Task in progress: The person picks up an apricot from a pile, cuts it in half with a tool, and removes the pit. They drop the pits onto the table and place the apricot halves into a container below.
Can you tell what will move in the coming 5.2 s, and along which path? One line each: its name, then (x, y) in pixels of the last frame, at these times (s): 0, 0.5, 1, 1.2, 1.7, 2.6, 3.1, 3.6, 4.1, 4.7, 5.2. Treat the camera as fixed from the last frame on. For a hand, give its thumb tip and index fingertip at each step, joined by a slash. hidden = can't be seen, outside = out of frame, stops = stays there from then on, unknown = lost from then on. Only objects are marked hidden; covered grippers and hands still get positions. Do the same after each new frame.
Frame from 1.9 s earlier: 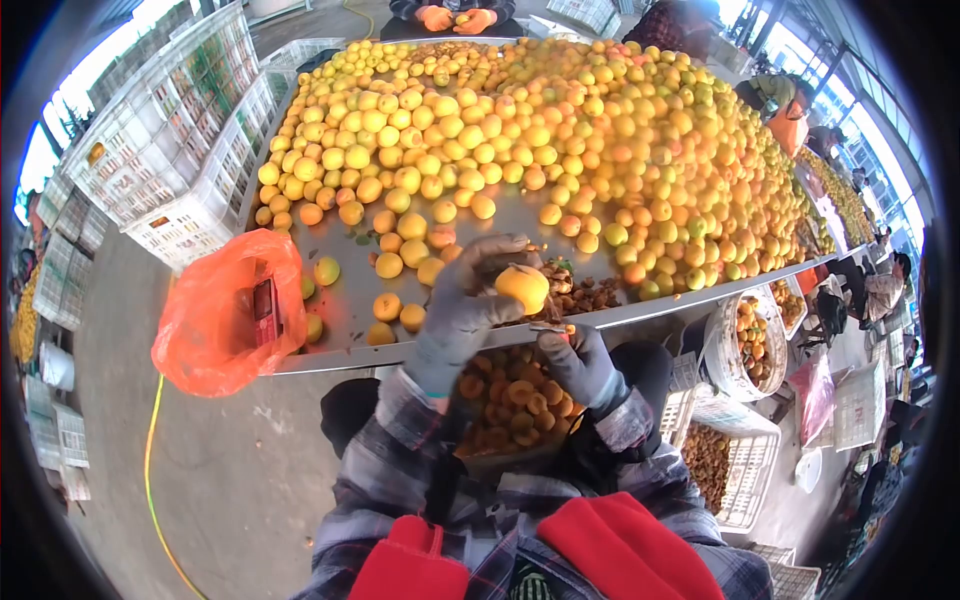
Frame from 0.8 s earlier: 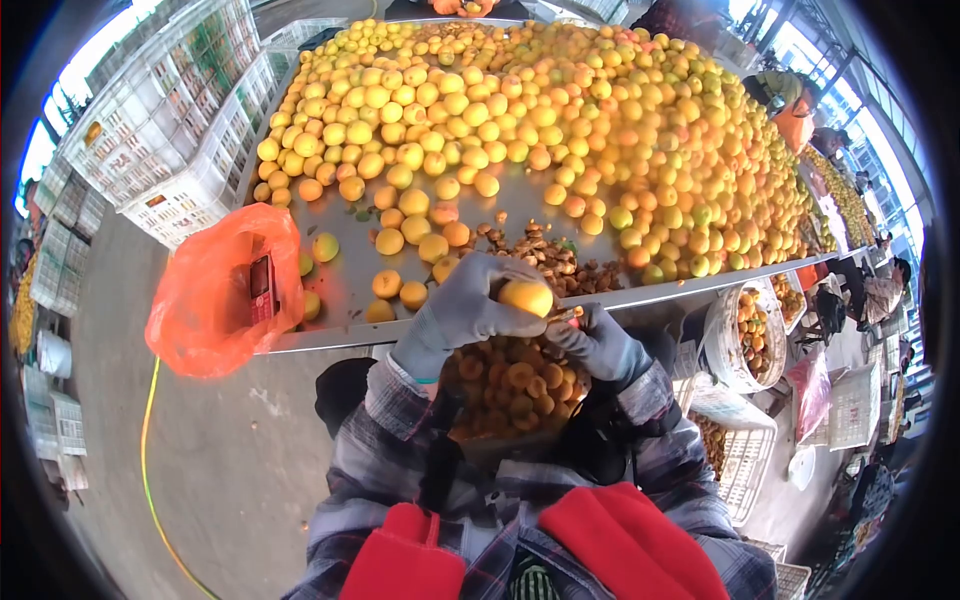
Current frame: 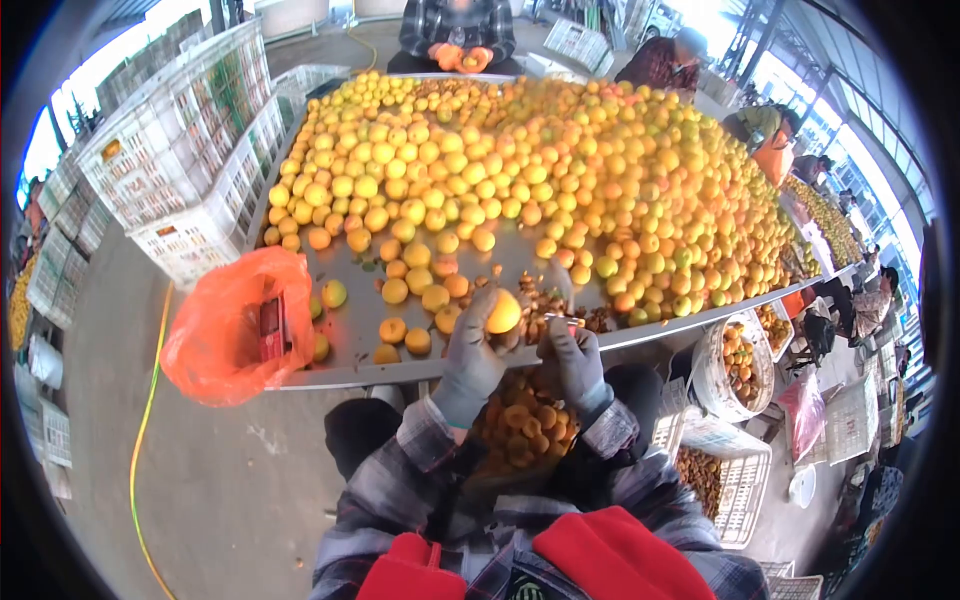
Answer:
curved knife with red handle: (569, 312) (561, 290) (576, 305) (609, 305) (636, 294) (561, 254) (584, 237) (681, 287) (710, 334) (742, 366) (738, 357)
yellow-orange apricot: (501, 312) (534, 320) (539, 338) (542, 342) (540, 352) (532, 350) (536, 313) (526, 326) (531, 420) hidden hidden
left hand: (490, 301)/(516, 308) (543, 328)/(538, 313) (518, 313)/(540, 346) (531, 326)/(549, 321) (530, 315)/(557, 332) (549, 330)/(542, 314) (543, 299)/(547, 292) (535, 311)/(535, 308) (543, 417)/(541, 387) (522, 364)/(523, 350) (493, 451)/(484, 412)
right hand: (552, 325)/(543, 347) (551, 296)/(543, 308) (551, 308)/(554, 312) (580, 326)/(573, 332) (616, 282)/(599, 303) (537, 264)/(535, 267) (561, 237)/(553, 258) (645, 293)/(646, 286) (693, 327)/(679, 337) (731, 355)/(715, 364) (726, 347)/(711, 355)

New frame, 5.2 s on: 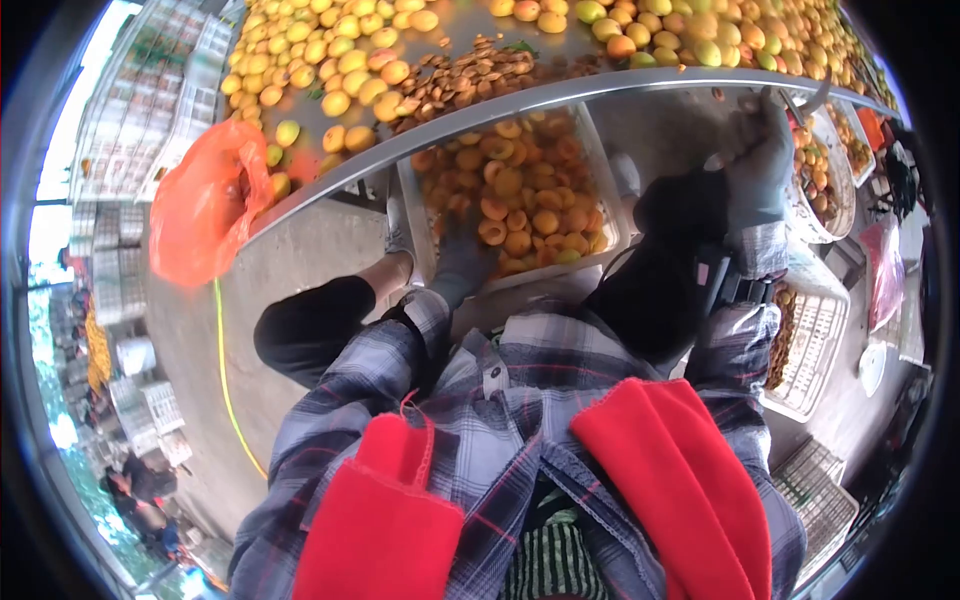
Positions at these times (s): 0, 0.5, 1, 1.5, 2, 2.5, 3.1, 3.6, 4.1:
curved knife with red handle: (792, 114) (741, 115) (805, 152) (790, 112) (757, 84) (727, 65) (712, 60) (703, 66) (661, 53)
left hand: (493, 250)/(471, 204) (487, 257)/(476, 216) (515, 227)/(509, 205) (559, 138)/(551, 109) (579, 157)/(575, 142) (544, 179)/(545, 165) (528, 143)/(529, 133) (512, 270)/(533, 250) (478, 154)/(475, 127)
right hand: (770, 94)/(747, 102) (718, 97)/(706, 124) (804, 153)/(761, 141) (789, 113)/(764, 104) (761, 87)/(730, 91) (734, 67)/(702, 71) (708, 65)/(677, 70) (692, 67)/(674, 93) (646, 58)/(631, 71)

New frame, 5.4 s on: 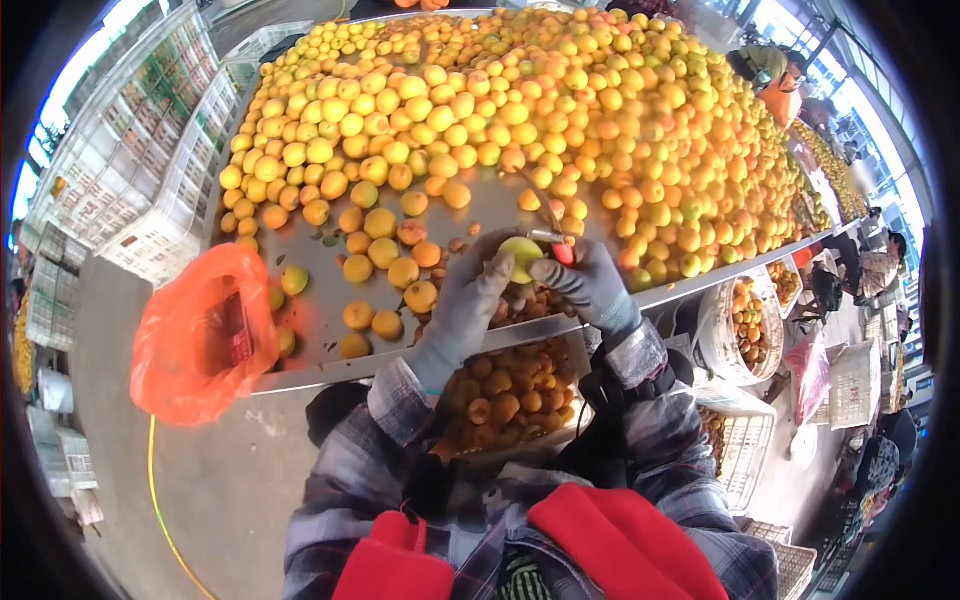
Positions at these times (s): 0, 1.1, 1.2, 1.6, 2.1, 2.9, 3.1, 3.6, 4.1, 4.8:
curved knife with red handle: (557, 240) (523, 261) (536, 252) (513, 266) (520, 308) (534, 318) (538, 322) (540, 325) (559, 241) (521, 243)
yellow-green apricot: (519, 259) (483, 259) (481, 250) (487, 245) (474, 283) (502, 284) (490, 293) (490, 291) (518, 278) (499, 277)
left hand: (513, 257)/(526, 238) (496, 261)/(490, 236) (493, 252)/(485, 234) (467, 254)/(492, 235) (473, 305)/(492, 253) (522, 295)/(527, 275) (515, 316)/(515, 296) (509, 303)/(515, 269) (549, 300)/(513, 250) (487, 267)/(493, 282)
right hand: (536, 264)/(530, 244) (517, 272)/(519, 279) (534, 259)/(553, 262) (502, 280)/(505, 268) (507, 328)/(504, 322) (514, 326)/(511, 348) (513, 335)/(520, 355) (527, 339)/(522, 354) (550, 248)/(528, 248) (503, 258)/(507, 259)

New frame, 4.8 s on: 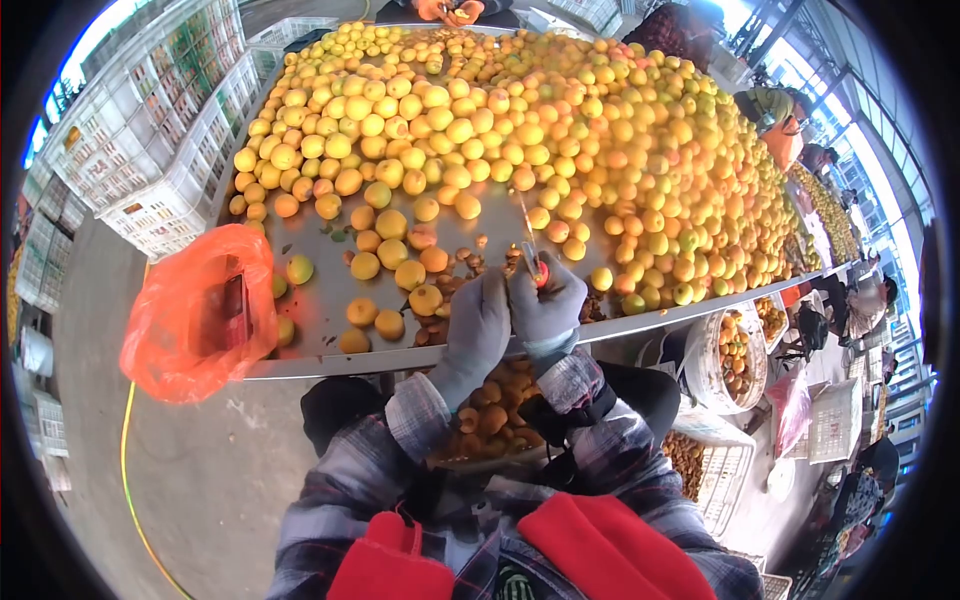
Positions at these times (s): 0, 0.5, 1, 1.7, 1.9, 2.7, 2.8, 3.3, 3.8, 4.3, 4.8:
curved knife with red handle: (534, 255) (512, 283) (609, 307) (648, 266) (623, 261) (570, 253) (560, 258) (638, 244) (615, 246) (558, 268) (627, 239)
yellow-green apricot: (510, 285) (534, 325) (556, 362) (539, 339) (533, 338) (510, 332) (505, 336) (519, 299) (510, 320) (502, 339) (522, 302)
left hand: (500, 274)/(502, 290) (503, 281)/(521, 301) (563, 351)/(558, 358) (549, 329)/(552, 325) (530, 293)/(541, 315) (518, 310)/(526, 306) (516, 294)/(523, 309) (506, 274)/(534, 281) (522, 286)/(525, 305) (509, 305)/(519, 316) (504, 269)/(533, 281)
right hand: (517, 268)/(519, 269) (499, 289)/(509, 277) (584, 314)/(572, 313) (627, 249)/(606, 294) (600, 245)/(581, 287) (533, 252)/(533, 275) (524, 256)/(523, 283) (618, 225)/(596, 268) (588, 233)/(576, 259) (527, 263)/(531, 287) (602, 226)/(585, 269)

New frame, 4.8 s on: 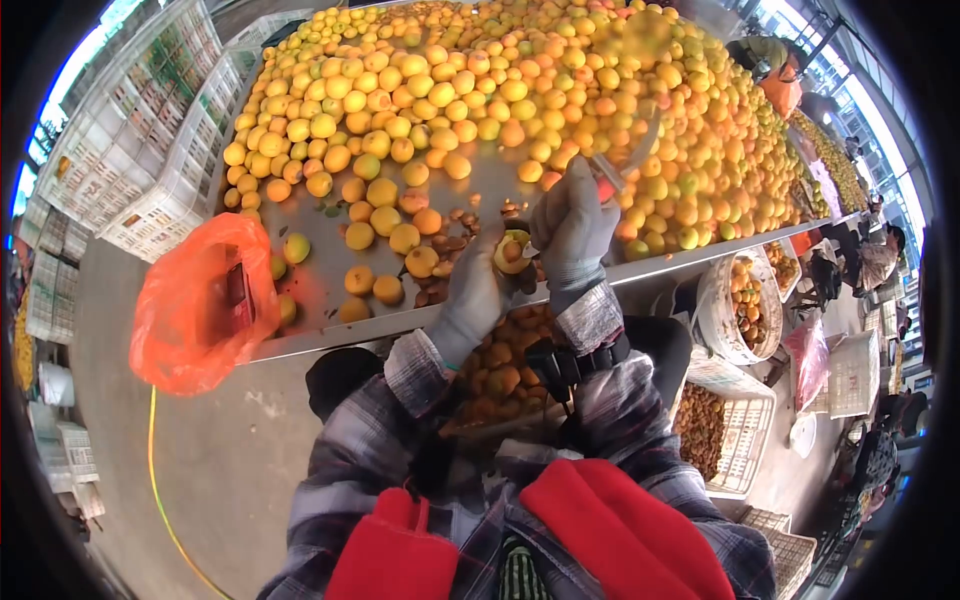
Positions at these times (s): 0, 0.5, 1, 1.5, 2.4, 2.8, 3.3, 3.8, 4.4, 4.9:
curved knife with red handle: (612, 174) (561, 183) (542, 199) (522, 213) (586, 206) (574, 207) (566, 209) stops
yellow-green apricot: (513, 250) (508, 269) (504, 286) (495, 216) hidden hidden hidden hidden hidden hidden
left hand: (491, 219)/(522, 228) (497, 225)/(512, 238) (508, 244)/(512, 255) (476, 211)/(501, 208) (543, 282)/(559, 287) (538, 265)/(553, 273) (541, 265)/(557, 275) (542, 267)/(556, 275) (536, 264)/(553, 273) (535, 278)/(556, 273)
right hand: (584, 163)/(572, 208) (529, 171)/(523, 194) (505, 211)/(506, 214) (496, 224)/(491, 214) (571, 214)/(566, 217) (564, 223)/(558, 225) (560, 227)/(555, 232) (557, 229)/(555, 222) stops

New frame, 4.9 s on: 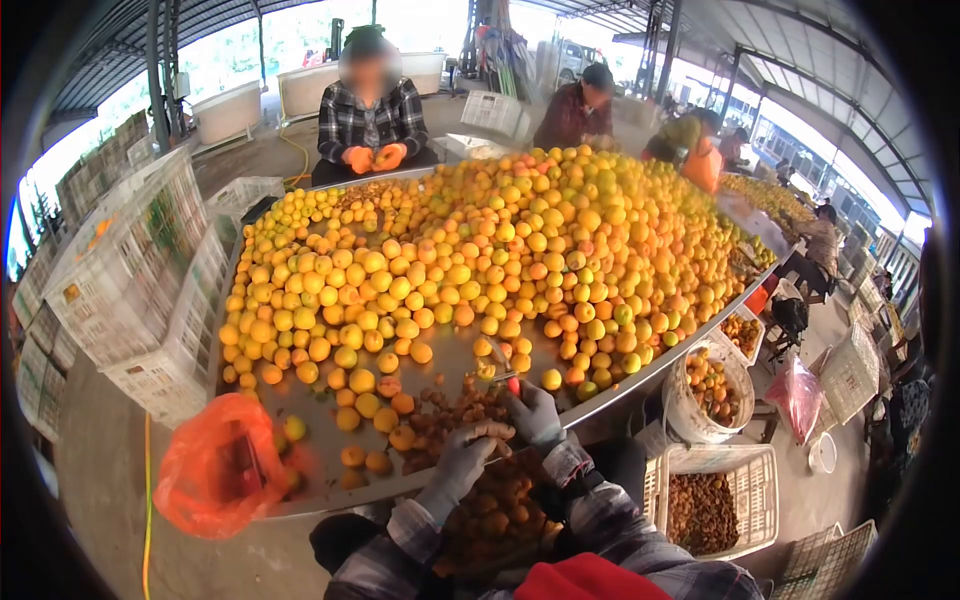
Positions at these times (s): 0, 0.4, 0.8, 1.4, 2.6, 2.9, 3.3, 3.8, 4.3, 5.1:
curved knife with red handle: (510, 376) (513, 374) (508, 379) (506, 378) (477, 398) (481, 404) (488, 395) (457, 404) (451, 394) (475, 404)
golden yellow apricot: hidden hidden hidden hidden (470, 426) (476, 429) (474, 420) (417, 405) (421, 404) (435, 398)
left hand: (493, 439)/(509, 431) (480, 430)/(491, 433) (370, 395)/(368, 370) (372, 393)/(359, 369) (454, 406)/(480, 425) (467, 410)/(487, 420) (480, 411)/(485, 404) (402, 397)/(422, 385) (407, 400)/(424, 385) (411, 396)/(437, 383)
right hand: (505, 396)/(502, 392) (511, 384)/(506, 395) (505, 391)/(504, 391) (509, 395)/(508, 393) (476, 432)/(475, 409) (486, 437)/(480, 411) (489, 434)/(476, 404) (461, 412)/(452, 423) (446, 414)/(443, 405) (475, 420)/(473, 414)

